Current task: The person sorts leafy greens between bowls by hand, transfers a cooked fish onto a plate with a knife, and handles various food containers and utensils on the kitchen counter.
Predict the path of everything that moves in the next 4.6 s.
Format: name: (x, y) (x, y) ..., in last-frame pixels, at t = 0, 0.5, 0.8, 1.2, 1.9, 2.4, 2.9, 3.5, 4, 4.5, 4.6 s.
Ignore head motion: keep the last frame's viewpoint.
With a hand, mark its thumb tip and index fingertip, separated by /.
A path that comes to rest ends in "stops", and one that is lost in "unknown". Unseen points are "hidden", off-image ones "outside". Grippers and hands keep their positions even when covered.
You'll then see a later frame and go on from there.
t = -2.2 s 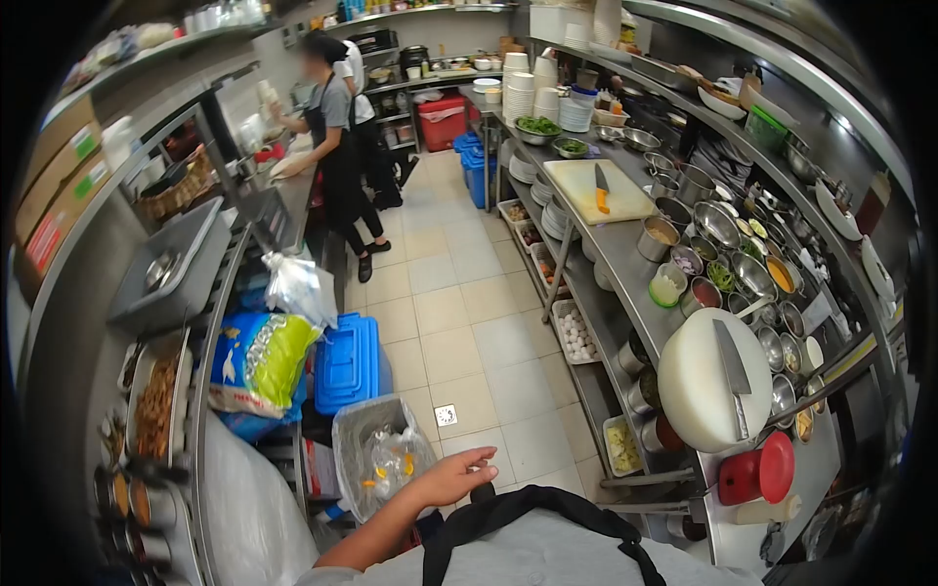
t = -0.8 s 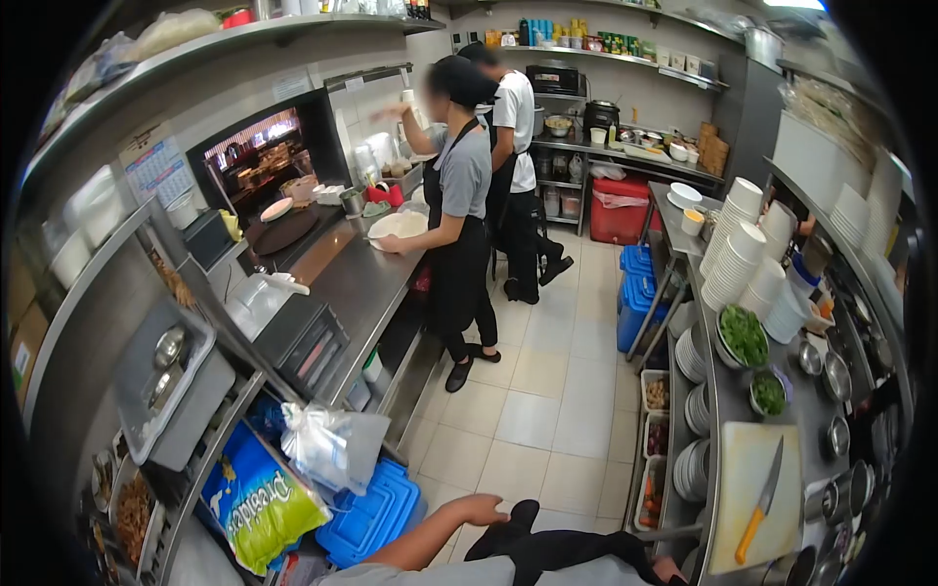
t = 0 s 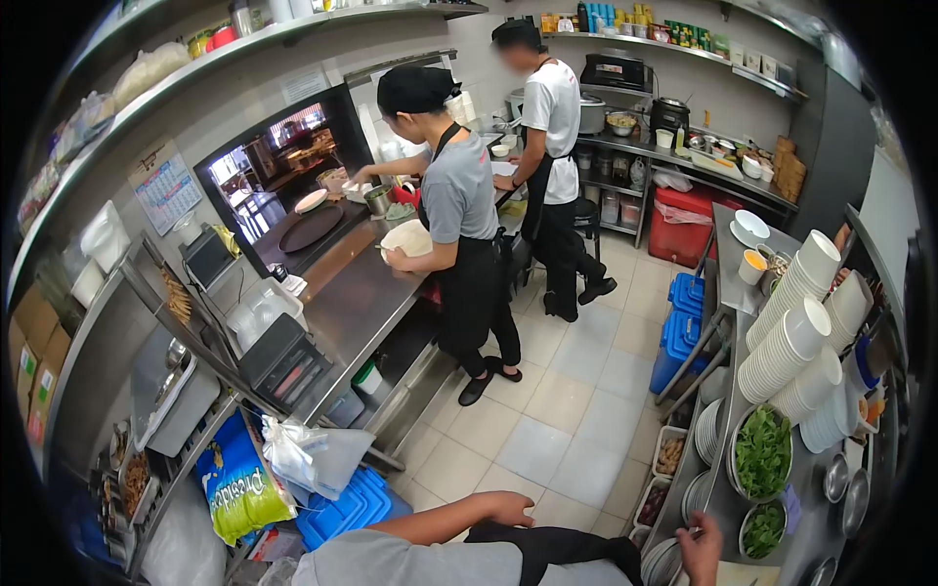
small steel bowl of greens: (762, 530) (762, 530) (762, 530) (762, 530) (762, 530) (762, 530) (762, 530) (762, 530) (763, 529) (809, 478) (800, 461)
green leafy sprig: hidden hidden hidden hidden (811, 449) (814, 491) hidden hidden hidden hidden hidden
left hand: (534, 524)/(532, 502) (589, 483)/(584, 468) (601, 437)/(595, 427) (620, 399)/(615, 384) (725, 453)/(734, 439) (756, 469)/(762, 451) (736, 475)/(740, 472) (784, 452)/(791, 437) (772, 441)/(776, 424) (802, 485)/(828, 458) (799, 483)/(824, 457)
right hand: (681, 534)/(696, 513) (757, 475)/(779, 464) (758, 465)/(777, 463) (772, 446)/(789, 448) (803, 447)/(803, 445) (806, 505)/(808, 498) (770, 468)/(774, 459) (802, 458)/(805, 450) (776, 548)/(779, 549) (819, 493)/(815, 508) (814, 471)/(810, 488)

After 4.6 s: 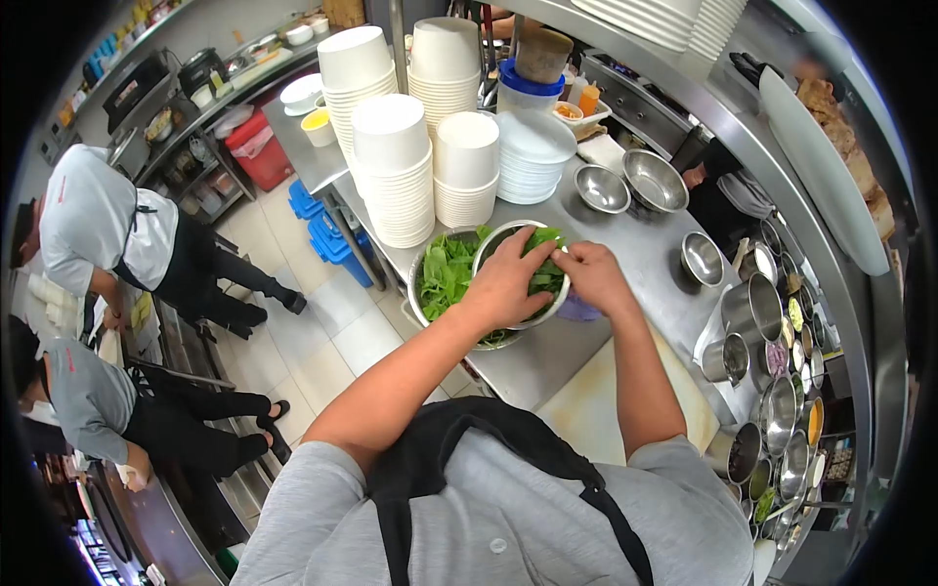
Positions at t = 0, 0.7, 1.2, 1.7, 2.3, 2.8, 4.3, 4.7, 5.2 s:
small steel bowl of greens: (522, 274) (582, 296) (578, 320) (579, 330) stops
green leaf: hidden hidden (460, 232) (481, 241) (493, 245) hidden hidden hidden hidden
green leafy sprig: hidden hidden hidden hidden hidden hidden (550, 253) (592, 309) hidden
left hand: (547, 295)/(552, 242) (468, 308)/(470, 283) (466, 246)/(466, 246) (484, 254)/(483, 253) (483, 270)/(478, 256) (455, 294)/(453, 276) (453, 278)/(442, 285) (450, 278)/(440, 287) (453, 255)/(448, 265)
right hand: (557, 256)/(573, 271) (619, 299)/(616, 312) (609, 324)/(614, 327) (597, 299)/(607, 272) (593, 309)/(592, 304) (510, 288)/(509, 277) (569, 244)/(572, 233) (604, 307)/(606, 300) (627, 312)/(627, 291)

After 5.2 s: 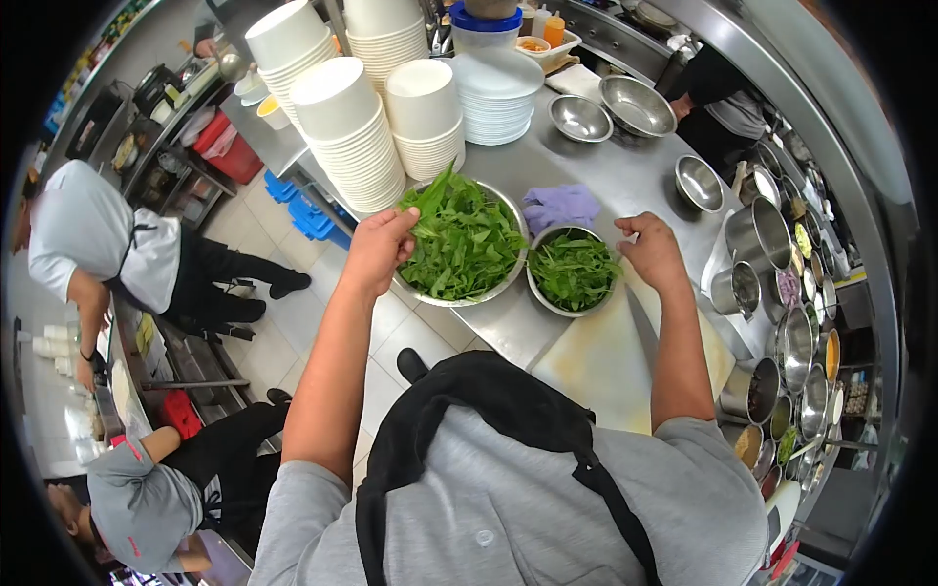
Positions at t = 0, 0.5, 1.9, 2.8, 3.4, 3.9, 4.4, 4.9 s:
green leafy sprig: (431, 196) (442, 198) (460, 206) (560, 257) hidden hidden hidden hidden
green leafy sprig: hidden hidden hidden hidden hidden (483, 187) (453, 203) (567, 229)
left hand: (416, 211)/(412, 222) (422, 209)/(423, 220) (441, 207)/(445, 210) (392, 245)/(376, 227) (405, 276)/(403, 275) (390, 259)/(368, 244) (450, 227)/(448, 229) (415, 256)/(411, 253)
right hand: (621, 247)/(618, 224) (469, 231)/(463, 205) (502, 206)/(494, 186) (578, 255)/(576, 247) (490, 216)/(486, 211) (487, 178)/(485, 177) (464, 197)/(465, 197) (453, 193)/(444, 187)

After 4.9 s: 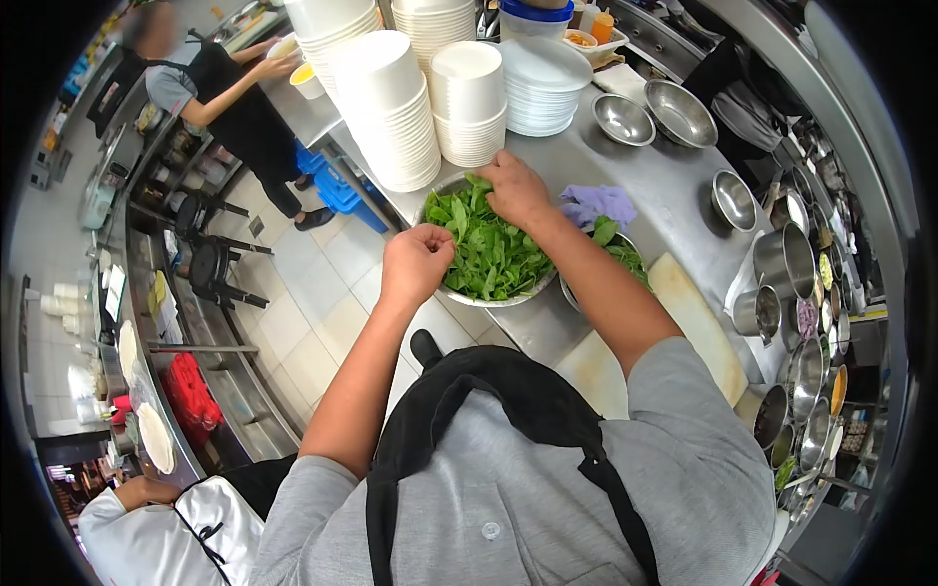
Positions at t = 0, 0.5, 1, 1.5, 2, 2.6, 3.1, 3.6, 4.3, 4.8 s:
broad green leaf sprig: hidden (513, 173) (517, 196) (557, 225) (598, 243) (595, 239) hidden hidden hidden hidden
left hand: (450, 244)/(445, 240) (461, 251)/(456, 243) (463, 202)/(460, 196) (489, 215)/(490, 202) (446, 232)/(446, 220) (443, 259)/(441, 242) (442, 273)/(434, 247) (439, 274)/(420, 245) (440, 274)/(422, 237) (439, 277)/(418, 234)
right hand: (493, 182)/(484, 174) (526, 181)/(525, 177) (531, 188)/(525, 181) (576, 221)/(570, 212) (620, 273)/(612, 258) (625, 250)/(616, 237) (551, 243)/(546, 224) (553, 214)/(559, 207) (518, 225)/(516, 212) (540, 210)/(528, 188)

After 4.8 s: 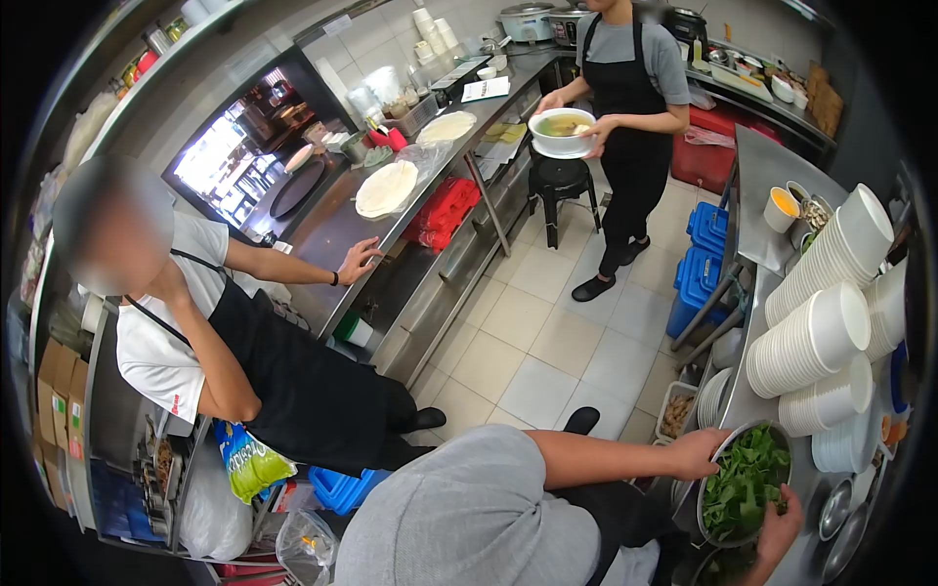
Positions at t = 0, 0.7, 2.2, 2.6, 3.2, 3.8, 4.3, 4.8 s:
left hand: (712, 468)/(739, 431) (735, 455)/(750, 417) (712, 529)/(729, 527) (716, 530)/(723, 529) (769, 480)/(767, 480) (771, 526)/(770, 525) (752, 469)/(757, 460) (744, 469)/(751, 459)
right hand: (770, 507)/(784, 488) (772, 508)/(778, 498) outside/(746, 585) (755, 549)/(765, 538) (762, 543)/(770, 534) (762, 561)/(774, 550) outside/(764, 581) (752, 504)/(759, 499)

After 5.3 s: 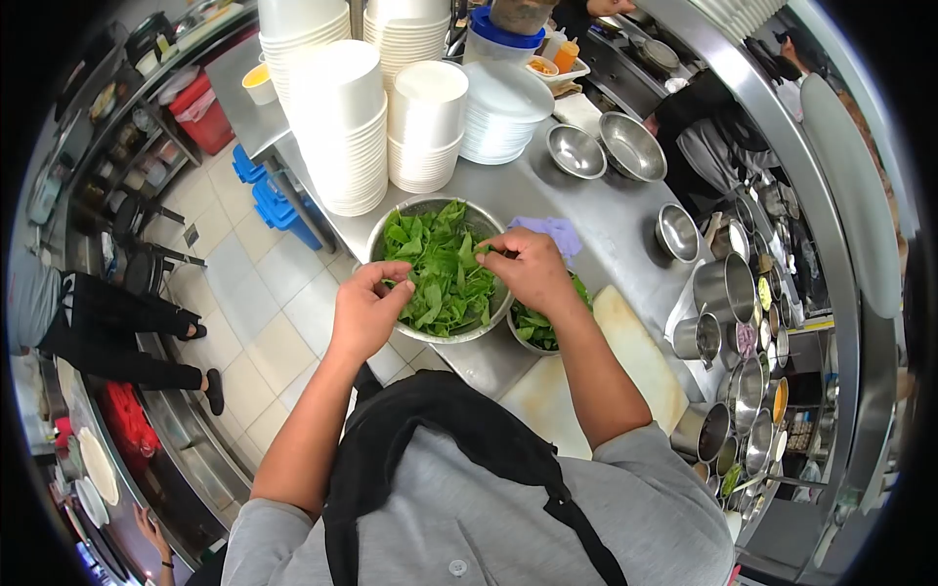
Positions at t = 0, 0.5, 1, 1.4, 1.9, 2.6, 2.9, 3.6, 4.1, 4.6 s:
green leafy sprig: hidden (431, 269) (453, 258) (465, 238) (471, 239) (518, 255) (530, 255) (550, 283) hidden hidden
left hand: (408, 286)/(406, 268) (403, 287)/(400, 268) (446, 277)/(440, 255) (427, 242)/(421, 243) (425, 228)/(419, 246) (464, 230)/(461, 239) (505, 258)/(507, 248) (394, 246)/(396, 230) (390, 256)/(391, 239) (399, 253)/(399, 233)
right hand: (482, 263)/(483, 251) (445, 274)/(449, 262) (456, 266)/(458, 251) (484, 244)/(488, 235) (478, 252)/(484, 233) (504, 267)/(510, 266) (528, 264)/(535, 260) (573, 298)/(573, 284) (444, 282)/(449, 249) (491, 239)/(494, 233)

